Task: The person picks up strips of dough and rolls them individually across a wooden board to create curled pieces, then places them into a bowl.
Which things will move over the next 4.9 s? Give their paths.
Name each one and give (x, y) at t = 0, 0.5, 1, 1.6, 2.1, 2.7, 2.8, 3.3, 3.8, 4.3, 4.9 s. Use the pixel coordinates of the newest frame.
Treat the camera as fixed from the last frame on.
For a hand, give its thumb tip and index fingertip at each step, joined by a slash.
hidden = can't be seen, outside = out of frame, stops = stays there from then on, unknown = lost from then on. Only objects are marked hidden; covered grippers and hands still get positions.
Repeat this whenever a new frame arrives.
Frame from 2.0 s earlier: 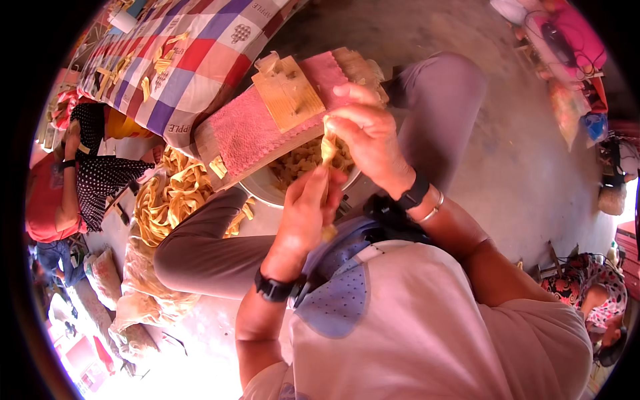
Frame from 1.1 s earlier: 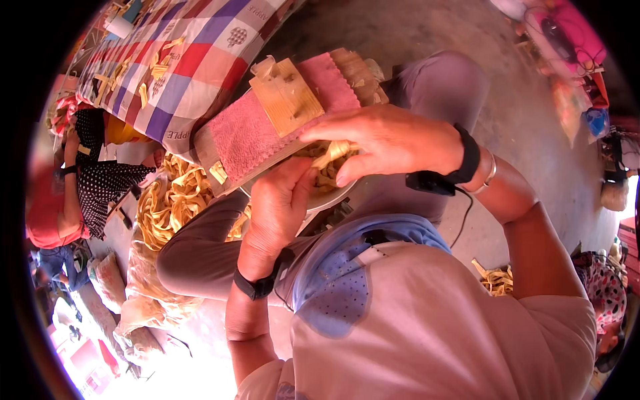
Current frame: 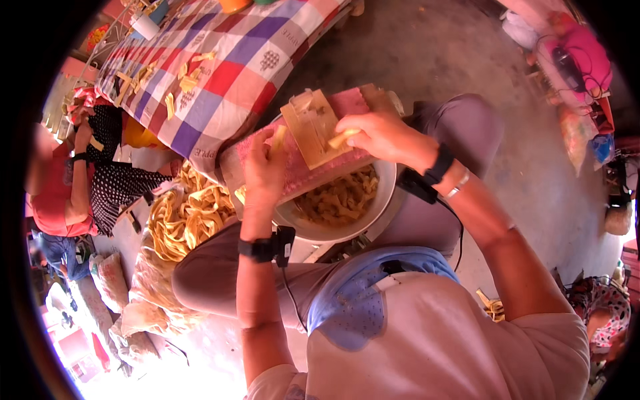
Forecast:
yellow dough strip: (279, 136) (315, 172) (316, 199) (369, 192) (355, 174) (353, 180) (356, 171) (333, 199) (350, 193) (336, 171) (290, 147)
left hand: (282, 144)/(276, 134) (337, 177)/(338, 170) (325, 215)/(335, 216) (342, 195)/(360, 197) (348, 193)/(350, 186) (362, 188)/(354, 170) (353, 178)/(349, 172) (322, 220)/(322, 216) (338, 209)/(329, 214) (316, 186)/(315, 190) (279, 152)/(280, 151)
right hand: (353, 137)/(344, 131) (345, 186)/(348, 177) (345, 202)/(331, 180) (341, 200)/(334, 205) (352, 173)/(354, 163) (357, 187)/(348, 184) (359, 183)/(355, 179) (381, 169)/(372, 148) (367, 200)/(371, 186) (355, 161)/(352, 168) (349, 137)/(350, 136)

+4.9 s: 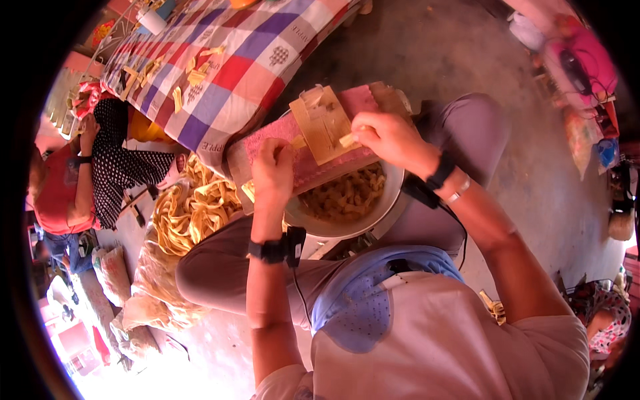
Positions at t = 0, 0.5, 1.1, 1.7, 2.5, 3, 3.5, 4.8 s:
yellow dough strip: (298, 143) (361, 200) (368, 165) (365, 189) (365, 201) (363, 202) (322, 124) (366, 168)
left hand: (287, 148)/(288, 146) (353, 214)/(360, 214) (376, 185)/(382, 184) (373, 200)/(364, 173) (350, 213)/(347, 210) (362, 209)/(351, 215) (300, 134)/(305, 134) (366, 186)/(376, 182)
right hand: (358, 134)/(359, 133) (357, 167)/(373, 168) (366, 164)/(360, 145) (360, 195)/(352, 194) (380, 206)/(358, 180) (379, 209)/(392, 197) (346, 116)/(344, 113) (366, 174)/(351, 158)

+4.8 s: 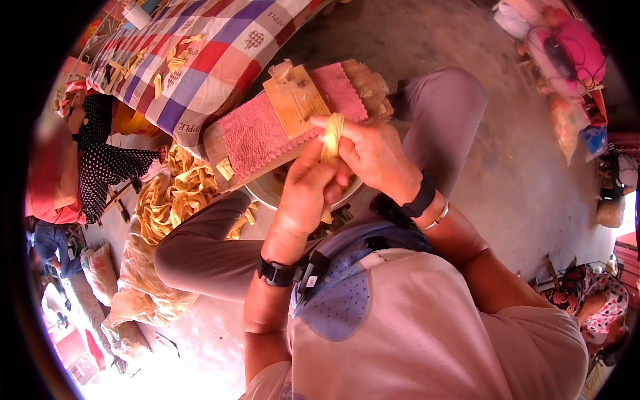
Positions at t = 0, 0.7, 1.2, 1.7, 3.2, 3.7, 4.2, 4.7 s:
yellow dough strip: (332, 136) (335, 155) (333, 165) (332, 156) (300, 149) (317, 138) (331, 153) (329, 143)
left hand: (332, 152)/(343, 149) (341, 173)/(336, 141) (321, 181)/(327, 184) (323, 164)/(316, 172) (299, 159)/(306, 156) (310, 159)/(322, 164) (316, 166)/(316, 147) (327, 146)/(320, 139)
right hand: (333, 142)/(318, 127) (331, 165)/(323, 165) (344, 148)/(343, 143) (346, 157)/(335, 138) (305, 144)/(309, 135) (306, 145)/(294, 138) (321, 155)/(316, 155) (325, 155)/(320, 154)

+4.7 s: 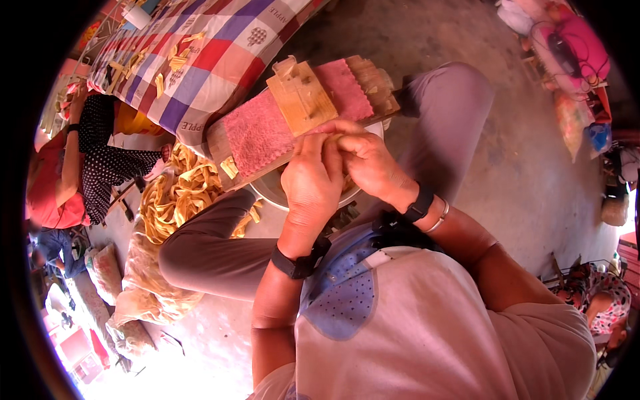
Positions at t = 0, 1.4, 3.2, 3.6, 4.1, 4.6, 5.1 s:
yellow dough strip: (335, 140) (329, 157) (338, 143) (334, 141) (334, 163) (336, 162) (306, 110)
left hand: (334, 143)/(326, 136) (315, 167)/(318, 173) (323, 152)/(323, 138) (334, 151)/(332, 135) (322, 192)/(319, 191) (320, 174)/(320, 170) (289, 119)/(294, 118)
right hand: (331, 152)/(326, 152) (343, 154)/(354, 162) (326, 143)/(318, 140) (332, 146)/(326, 143) (350, 125)/(342, 105) (351, 165)/(351, 150) (326, 102)/(321, 106)

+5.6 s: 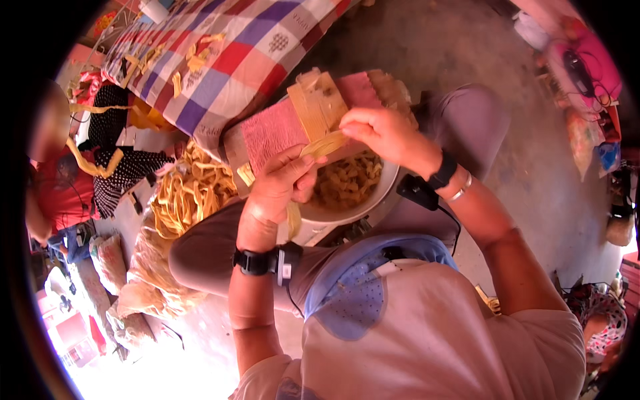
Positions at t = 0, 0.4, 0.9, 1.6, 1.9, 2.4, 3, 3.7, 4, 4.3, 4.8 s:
yellow dough strip: (324, 145) (313, 154) (332, 168) (327, 174) (335, 178) (330, 170) (351, 164) (328, 158) (331, 124) (323, 113) (337, 134)
left hand: (306, 154)/(319, 159) (304, 162)/(317, 163) (326, 194)/(324, 187) (321, 179)/(325, 166) (322, 182)/(328, 162) (316, 177)/(314, 174) (340, 168)/(335, 158) (304, 162)/(299, 148) (315, 141)/(314, 129) (305, 126)/(305, 119) (314, 156)/(307, 141)
right hand: (346, 132)/(341, 122) (326, 238)/(311, 230) (325, 174)/(327, 171) (329, 179)/(323, 178) (340, 172)/(330, 177) (343, 177)/(330, 172) (363, 165)/(358, 159) (361, 156)/(357, 152) (350, 115)/(350, 114) (339, 104)/(342, 103) (347, 126)/(348, 128)

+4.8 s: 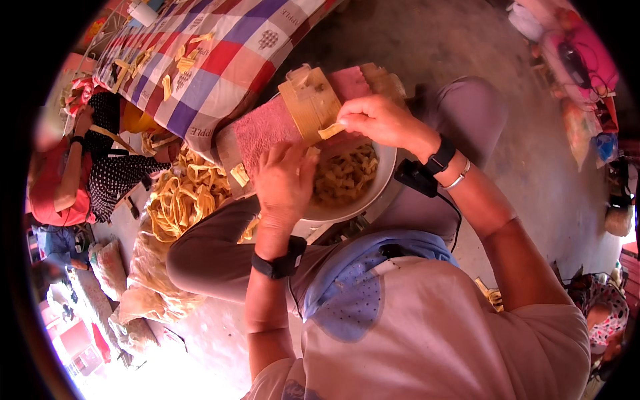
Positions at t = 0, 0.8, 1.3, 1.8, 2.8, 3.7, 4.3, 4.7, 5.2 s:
yellow dough strip: (331, 130) (318, 107) (347, 122) (334, 180) hidden hidden hidden hidden hidden
long yellow dough strip: hidden hidden hidden hidden hidden hidden hidden (73, 232) (374, 228)
left hand: (309, 153)/(301, 139) (305, 115)/(305, 110) (307, 172)/(308, 167) (328, 176)/(323, 165) (205, 218)/(201, 216) (209, 210)/(205, 208) (214, 191)/(217, 190) (96, 261)/(88, 236) (301, 274)/(301, 264)
right hand: (341, 122)/(342, 123) (332, 102)/(331, 102) (357, 122)/(342, 117) (346, 188)/(320, 159) (371, 191)/(365, 185) (378, 188)/(372, 181) (377, 194)/(374, 188) (278, 211)/(243, 165) (407, 215)/(384, 213)

